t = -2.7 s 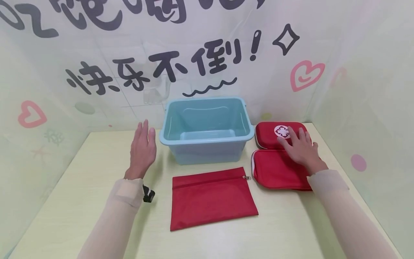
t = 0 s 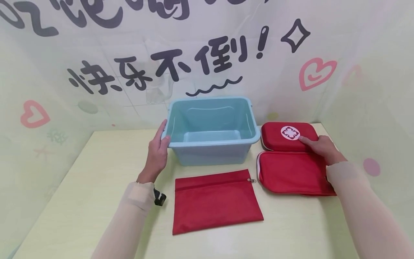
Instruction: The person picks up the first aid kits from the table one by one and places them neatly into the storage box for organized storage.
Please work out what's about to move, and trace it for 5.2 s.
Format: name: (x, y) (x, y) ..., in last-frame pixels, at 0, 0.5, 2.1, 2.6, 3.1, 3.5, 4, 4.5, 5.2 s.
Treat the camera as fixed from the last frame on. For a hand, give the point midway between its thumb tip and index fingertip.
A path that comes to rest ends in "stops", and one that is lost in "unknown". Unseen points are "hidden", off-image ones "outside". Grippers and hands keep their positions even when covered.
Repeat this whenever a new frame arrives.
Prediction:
red hard first aid case with white logo: (290, 135) (289, 136) (290, 134) (292, 123) (292, 108) (279, 102) (252, 106) (225, 110) (207, 120)
right hand: (303, 139) (303, 139) (313, 130) (313, 122) (315, 107) (302, 101) (277, 101) (250, 103) (227, 109)

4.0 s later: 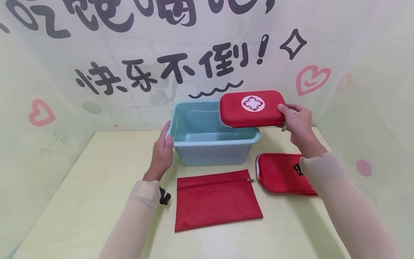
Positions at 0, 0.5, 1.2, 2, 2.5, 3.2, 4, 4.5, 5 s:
red hard first aid case with white logo: (253, 108) (227, 112) (210, 120) (206, 127) (206, 131) (212, 138) stops
right hand: (276, 104) (251, 105) (229, 111) (219, 117) (221, 116) (245, 102) (274, 113) (288, 126) (296, 134)

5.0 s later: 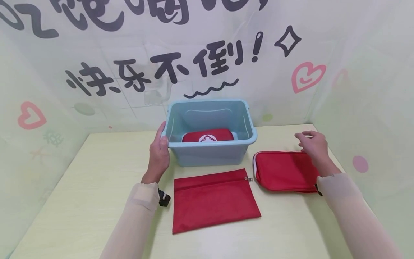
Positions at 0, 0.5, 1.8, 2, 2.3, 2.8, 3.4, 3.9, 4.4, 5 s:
red soft rounded first aid bag: (291, 171) (291, 171) (291, 171) (291, 171) (292, 171) (293, 171) (293, 171) (292, 170) (291, 171) (296, 157)
right hand: (293, 133) (299, 138) (307, 154) (306, 156) (305, 157) (306, 159) (307, 159) (310, 157) (312, 157) (321, 151)

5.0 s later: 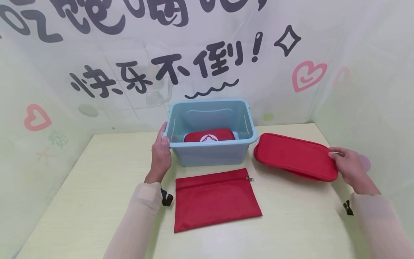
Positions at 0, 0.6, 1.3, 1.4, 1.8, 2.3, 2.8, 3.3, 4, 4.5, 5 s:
red soft rounded first aid bag: (296, 157) (303, 141) (297, 126) (295, 124) (280, 118) (264, 115) (246, 113) (229, 117) (210, 121) (209, 121) (209, 126)
right hand: (322, 151) (329, 142) (324, 128) (321, 126) (308, 116) (294, 109) (278, 102) (259, 102) (237, 103) (235, 104) (229, 107)

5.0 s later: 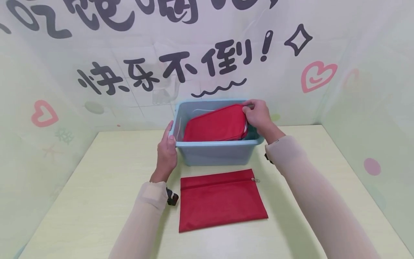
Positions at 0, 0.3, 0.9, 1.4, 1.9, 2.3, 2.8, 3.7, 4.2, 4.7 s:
right hand: (236, 107) (237, 104) (249, 99) (257, 104) (262, 114) (261, 126) (261, 134) (246, 157) (241, 168) (237, 175)

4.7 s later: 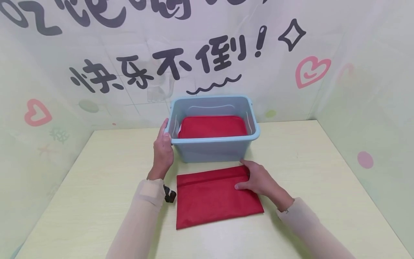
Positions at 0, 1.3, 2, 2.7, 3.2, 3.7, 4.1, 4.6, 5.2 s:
flat red zipper pouch: (217, 196) (218, 200) (222, 197) (229, 189) (230, 164) (225, 132) (221, 117) (218, 114) (214, 119)
right hand: (233, 172) (229, 176) (233, 172) (246, 162) (251, 138) (249, 115) (245, 104) (237, 99) (228, 101)

